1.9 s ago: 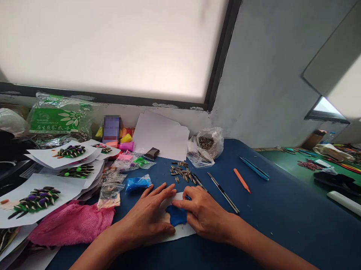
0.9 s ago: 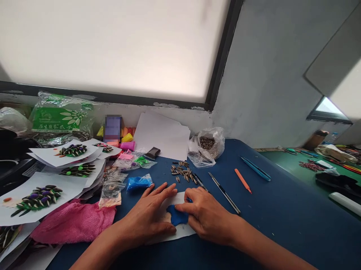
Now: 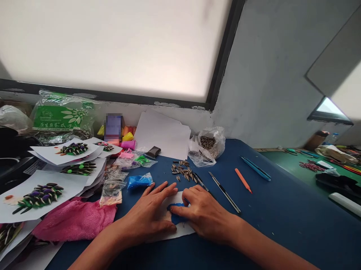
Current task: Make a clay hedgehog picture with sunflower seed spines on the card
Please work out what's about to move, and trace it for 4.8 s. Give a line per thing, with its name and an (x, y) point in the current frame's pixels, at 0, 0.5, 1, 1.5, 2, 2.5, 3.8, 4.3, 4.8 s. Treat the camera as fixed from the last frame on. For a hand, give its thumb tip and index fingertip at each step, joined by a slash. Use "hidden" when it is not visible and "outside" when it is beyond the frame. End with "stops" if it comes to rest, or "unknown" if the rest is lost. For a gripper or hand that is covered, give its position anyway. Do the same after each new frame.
right hand: (186, 213)/(173, 212) (185, 210)/(173, 211) (187, 206)/(176, 208) (193, 211)/(175, 208) (191, 213)/(180, 208) (193, 216)/(179, 210) (187, 222)/(177, 213) (193, 213)/(187, 210) (196, 218)/(190, 216)

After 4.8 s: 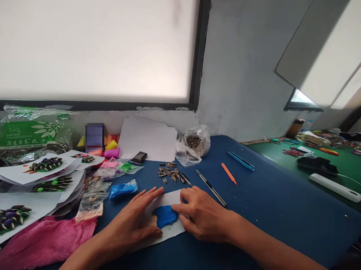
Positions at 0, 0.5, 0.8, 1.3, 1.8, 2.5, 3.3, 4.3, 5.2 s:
left hand: (156, 226)/(162, 190) (159, 229)/(164, 191) (157, 229)/(163, 190) (159, 233)/(168, 195) (158, 236)/(167, 194) stops
right hand: (181, 216)/(177, 215) (181, 212)/(170, 210) (182, 207)/(170, 206) (182, 208)/(168, 205) (182, 218)/(166, 221) (184, 220)/(167, 224) (181, 218)/(168, 217) (185, 223)/(168, 225) (184, 224)/(169, 224)

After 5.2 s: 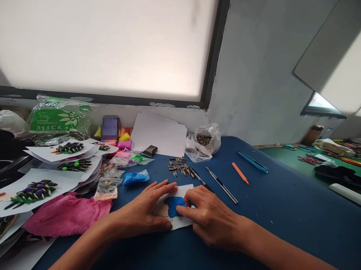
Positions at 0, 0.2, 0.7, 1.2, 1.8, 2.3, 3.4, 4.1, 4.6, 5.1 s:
right hand: (195, 217)/(179, 215) (194, 222)/(177, 218) (189, 220)/(176, 214) (192, 216)/(183, 214) (185, 227)/(178, 224) (188, 228)/(176, 223) (200, 224)/(181, 223) (198, 218)/(179, 219) (196, 221)/(177, 222) (193, 225)/(175, 225)

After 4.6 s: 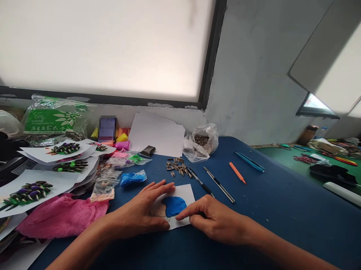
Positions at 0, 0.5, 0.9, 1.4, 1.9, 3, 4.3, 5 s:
right hand: (193, 220)/(174, 222) (190, 225)/(172, 224) (188, 213)/(173, 207) (179, 234)/(174, 214) (185, 230)/(176, 211) (193, 230)/(183, 210) (186, 227)/(180, 202) (185, 220)/(178, 201)

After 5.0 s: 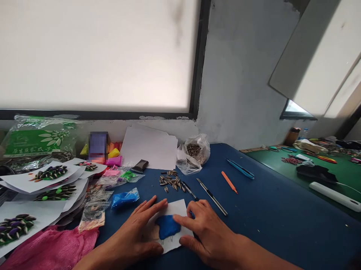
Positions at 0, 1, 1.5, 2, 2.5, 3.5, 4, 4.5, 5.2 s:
right hand: (178, 240)/(171, 220) (164, 241)/(164, 225) (165, 235)/(163, 222) (174, 231)/(167, 219) (173, 231)/(166, 220) (183, 224)/(176, 218) (183, 236)/(176, 223) (188, 253)/(172, 233) (168, 235)/(174, 215)

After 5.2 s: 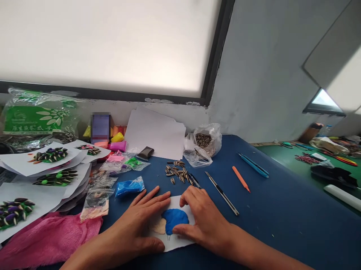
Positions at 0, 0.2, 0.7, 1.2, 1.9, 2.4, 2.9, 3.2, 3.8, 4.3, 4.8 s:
left hand: (165, 247)/(174, 200) (164, 248)/(174, 199) (163, 249)/(174, 200) (163, 248)/(170, 194) (163, 248)/(170, 197) (160, 246)/(170, 198) (160, 246)/(171, 198) (161, 246)/(172, 197) (161, 248)/(170, 197) (162, 245)/(170, 195) (166, 203)/(168, 194)
right hand: (174, 231)/(182, 211) (174, 230)/(181, 209) (171, 220)/(179, 203) (173, 217)/(169, 215) (167, 226)/(167, 223) (164, 231)/(166, 222) (164, 231)/(165, 222) (164, 232)/(166, 223) (172, 225)/(170, 219) (194, 220)/(173, 217) (184, 209)/(183, 211)

